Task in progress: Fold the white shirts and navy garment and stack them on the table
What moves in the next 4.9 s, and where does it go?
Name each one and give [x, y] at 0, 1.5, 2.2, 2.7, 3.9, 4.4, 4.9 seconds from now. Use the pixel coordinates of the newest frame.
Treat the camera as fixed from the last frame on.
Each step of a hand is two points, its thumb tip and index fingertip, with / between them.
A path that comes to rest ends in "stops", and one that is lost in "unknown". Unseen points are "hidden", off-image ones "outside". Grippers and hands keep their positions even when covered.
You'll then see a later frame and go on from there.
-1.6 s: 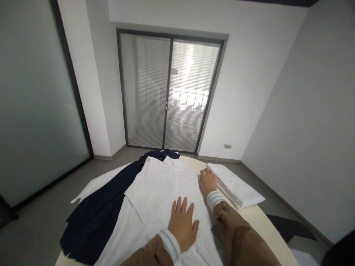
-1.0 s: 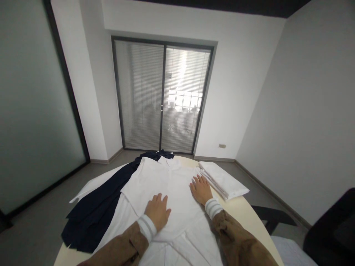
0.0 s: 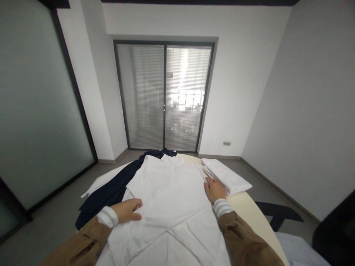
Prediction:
white shirt: [172, 213] [170, 212] [173, 212] hidden [167, 202] [163, 202] [175, 204]
left hand: [139, 218]/[140, 212] [136, 186]/[134, 182] [136, 193]/[135, 189] unknown
right hand: [206, 183]/[207, 178] [181, 196]/[185, 184] [146, 227]/[149, 204] [134, 242]/[136, 222] [148, 157]/[152, 155] [149, 159]/[146, 155] [151, 191]/[150, 183]

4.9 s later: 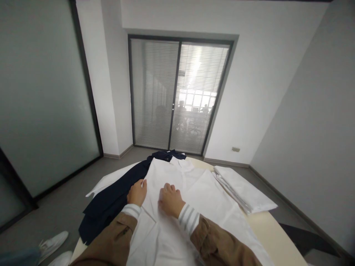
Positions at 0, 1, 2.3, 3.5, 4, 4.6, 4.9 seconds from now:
white shirt: [183, 213] [201, 224] [201, 222] [202, 225] [202, 223] [199, 219] [191, 216]
left hand: [145, 180]/[146, 184] [175, 191]/[176, 184] [182, 228]/[189, 229] outside/[196, 263] outside [189, 244]/[193, 233] [191, 248]/[191, 226]
right hand: [161, 200]/[160, 191] [174, 190]/[170, 182] [180, 194]/[181, 184] [182, 193]/[180, 188] [183, 193]/[180, 187] [181, 188]/[180, 185] [174, 166]/[176, 161]

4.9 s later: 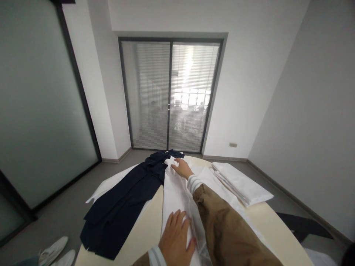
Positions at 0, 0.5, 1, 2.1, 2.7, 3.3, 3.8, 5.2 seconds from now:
white shirt: [191, 213] [186, 208] hidden [201, 227] [201, 227] [204, 226] [197, 223] [192, 226]
left hand: [193, 243]/[192, 222] [184, 239]/[189, 218] [193, 240]/[192, 222] [184, 228]/[184, 210] [178, 227]/[179, 210] [194, 229]/[196, 210] [195, 232]/[195, 209] [195, 231]/[199, 234]
right hand: [172, 166]/[174, 161] [172, 156]/[172, 156] unknown

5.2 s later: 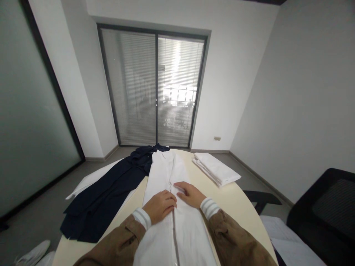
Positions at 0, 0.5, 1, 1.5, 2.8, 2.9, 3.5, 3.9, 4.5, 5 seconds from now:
white shirt: [173, 207] [172, 207] [170, 206] [169, 207] [174, 200] stops
left hand: [173, 209]/[177, 210] outside/[196, 262] outside outside [176, 206]/[177, 194] stops
right hand: [178, 194]/[174, 185] [177, 202]/[173, 187] [176, 200]/[175, 188] [170, 220]/[168, 197] [169, 239]/[170, 211] [173, 232]/[170, 214] [179, 170]/[180, 164] [175, 166]/[177, 162] [171, 161]/[172, 154] [158, 165]/[158, 160]

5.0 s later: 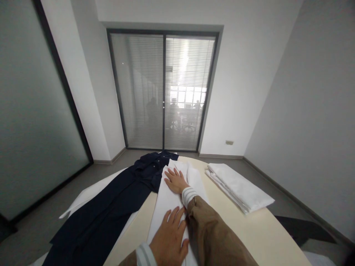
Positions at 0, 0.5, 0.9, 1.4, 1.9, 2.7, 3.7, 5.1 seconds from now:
white shirt: [180, 211] [187, 217] [186, 218] [185, 226] [183, 243] [183, 251] outside [189, 250]
left hand: [188, 242]/[189, 222] [188, 242]/[190, 220] [186, 242]/[190, 221] [173, 206]/[176, 198] [155, 187]/[162, 187] [174, 183]/[172, 184] [164, 215]/[174, 215] [165, 210]/[162, 204]
right hand: [165, 179]/[164, 172] [195, 174]/[197, 165] [192, 171]/[191, 166] [194, 188]/[195, 170] [204, 235]/[208, 199] [207, 252]/[199, 229] outside [212, 208]/[213, 192]

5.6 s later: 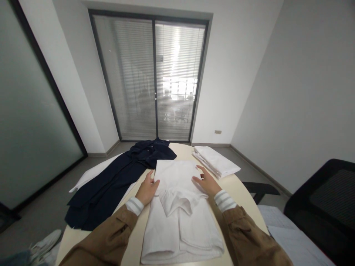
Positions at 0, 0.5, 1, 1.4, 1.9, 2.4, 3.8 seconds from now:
white shirt: [179, 205] [179, 210] [179, 211] [179, 211] [179, 215] [180, 214] [180, 204]
right hand: [194, 179]/[196, 167] [195, 196]/[193, 175] [196, 195]/[192, 177] [194, 184]/[196, 170] [193, 182]/[196, 168] [193, 177]/[193, 168] [195, 170]/[193, 164]

